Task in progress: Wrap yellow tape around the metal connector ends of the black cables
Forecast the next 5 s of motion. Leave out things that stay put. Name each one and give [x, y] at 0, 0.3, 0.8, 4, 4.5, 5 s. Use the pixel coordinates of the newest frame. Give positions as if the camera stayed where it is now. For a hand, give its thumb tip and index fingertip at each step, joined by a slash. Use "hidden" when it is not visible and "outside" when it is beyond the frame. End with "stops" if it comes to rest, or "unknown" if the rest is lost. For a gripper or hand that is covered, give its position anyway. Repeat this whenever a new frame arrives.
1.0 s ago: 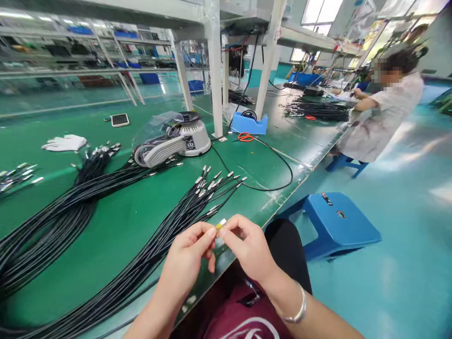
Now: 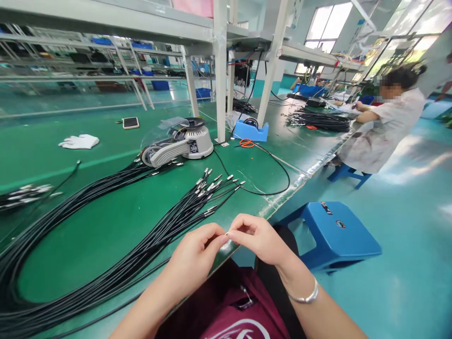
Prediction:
left hand: [229, 237]/[228, 248] [214, 229]/[220, 242] [226, 243]/[226, 250] unknown
right hand: [229, 234]/[233, 238] [233, 232]/[237, 236] [236, 235]/[240, 240] [186, 169]/[187, 174] [190, 112]/[193, 115] [200, 185]/[198, 180]

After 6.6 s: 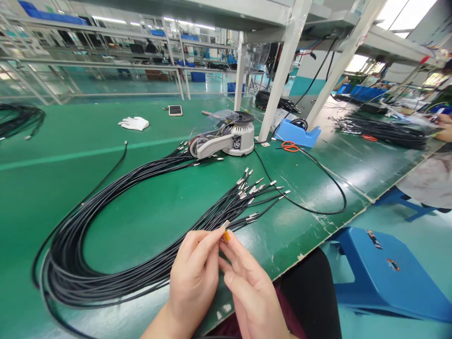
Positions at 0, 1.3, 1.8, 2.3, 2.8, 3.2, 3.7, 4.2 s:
black cable with metal connector: [225, 226] [228, 233] [230, 234] [238, 252] [239, 245] [236, 253] [226, 271] [237, 255]
piece of yellow tape: [226, 235] [227, 237] [226, 238] [233, 257] [236, 248] [234, 255] [232, 262] hidden
left hand: [215, 244]/[225, 232] [219, 241]/[224, 243] [226, 242]/[223, 249] [232, 257]/[229, 272] [236, 254]/[231, 270] [235, 258]/[240, 278] [233, 258]/[238, 270] [239, 260]/[236, 267]
right hand: [229, 272]/[231, 237] [232, 243]/[232, 247] [231, 245]/[230, 249] [236, 246]/[235, 246] [243, 246]/[246, 249] [241, 254]/[245, 262] [241, 256]/[244, 264] [242, 257]/[243, 258]

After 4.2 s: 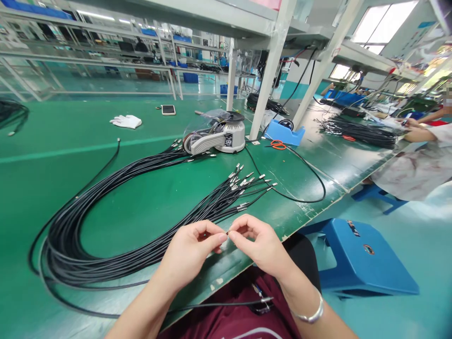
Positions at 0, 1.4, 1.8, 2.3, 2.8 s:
black cable with metal connector: [227, 233] [234, 250] [238, 253] [240, 254] [243, 269]
left hand: [228, 236]/[225, 242] [234, 251]/[236, 259] [237, 251]/[236, 266] [239, 256]/[242, 268] [244, 270]/[243, 290]
right hand: [231, 233]/[232, 235] [243, 244]/[245, 248] [243, 248]/[246, 251] [246, 251]/[246, 254] [248, 267]/[249, 271]

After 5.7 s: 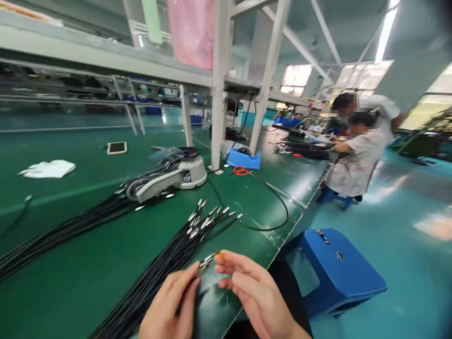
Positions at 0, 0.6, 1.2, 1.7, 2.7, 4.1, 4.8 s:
black cable with metal connector: [203, 266] [200, 280] [199, 276] [200, 279] [199, 281] [199, 280] [203, 279]
piece of yellow tape: [219, 253] [208, 290] [220, 236] [210, 287] [203, 292] [202, 293] [203, 283]
left hand: [198, 288]/[202, 271] [192, 299]/[201, 296] [199, 292]/[199, 284] [194, 298]/[195, 287] [186, 309]/[203, 296] [186, 308]/[199, 288] [195, 298]/[199, 287]
right hand: [233, 278]/[224, 257] outside/[213, 298] [212, 268]/[223, 237] outside/[214, 296] outside/[207, 298] outside/[204, 298] [203, 289]/[206, 297]

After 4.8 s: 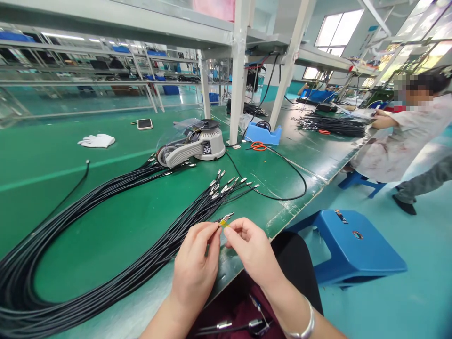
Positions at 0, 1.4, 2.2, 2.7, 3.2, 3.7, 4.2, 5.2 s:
black cable with metal connector: [223, 221] [223, 233] [233, 244] [240, 253] [238, 267] [246, 269] [244, 274] [226, 274]
piece of yellow tape: [223, 224] [223, 234] [233, 244] [238, 252] hidden hidden hidden hidden
left hand: [217, 234]/[220, 227] [224, 236]/[221, 251] [237, 247]/[233, 254] [235, 249]/[237, 262] [234, 268]/[234, 277] [244, 269]/[243, 284] [244, 276]/[242, 290] [233, 227]/[231, 230]
right hand: [224, 227]/[226, 234] [226, 236]/[227, 241] [236, 242]/[239, 244] [245, 250]/[244, 253] [248, 268]/[249, 260] [250, 269]/[249, 267] [247, 275]/[250, 277] [233, 218]/[233, 220]

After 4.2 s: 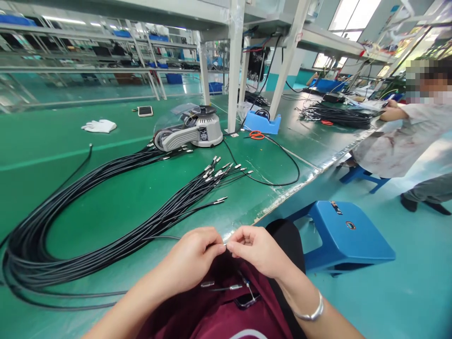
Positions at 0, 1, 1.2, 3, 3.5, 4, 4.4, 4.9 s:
black cable with metal connector: [225, 244] [209, 243] [209, 243] hidden hidden hidden hidden hidden
black cable with metal connector: [213, 203] [217, 202] [214, 203] hidden hidden hidden [208, 194] [206, 192]
piece of yellow tape: hidden hidden hidden hidden hidden [225, 166] [211, 195] [205, 193]
left hand: [225, 246]/[223, 258] [217, 203]/[216, 208] [213, 204]/[213, 209] unknown
right hand: [228, 245]/[231, 248] [219, 196]/[219, 199] [219, 195]/[220, 197] [203, 97]/[206, 99] [197, 94]/[199, 97] [229, 168]/[225, 165] [208, 224]/[212, 199] [202, 222]/[206, 198]

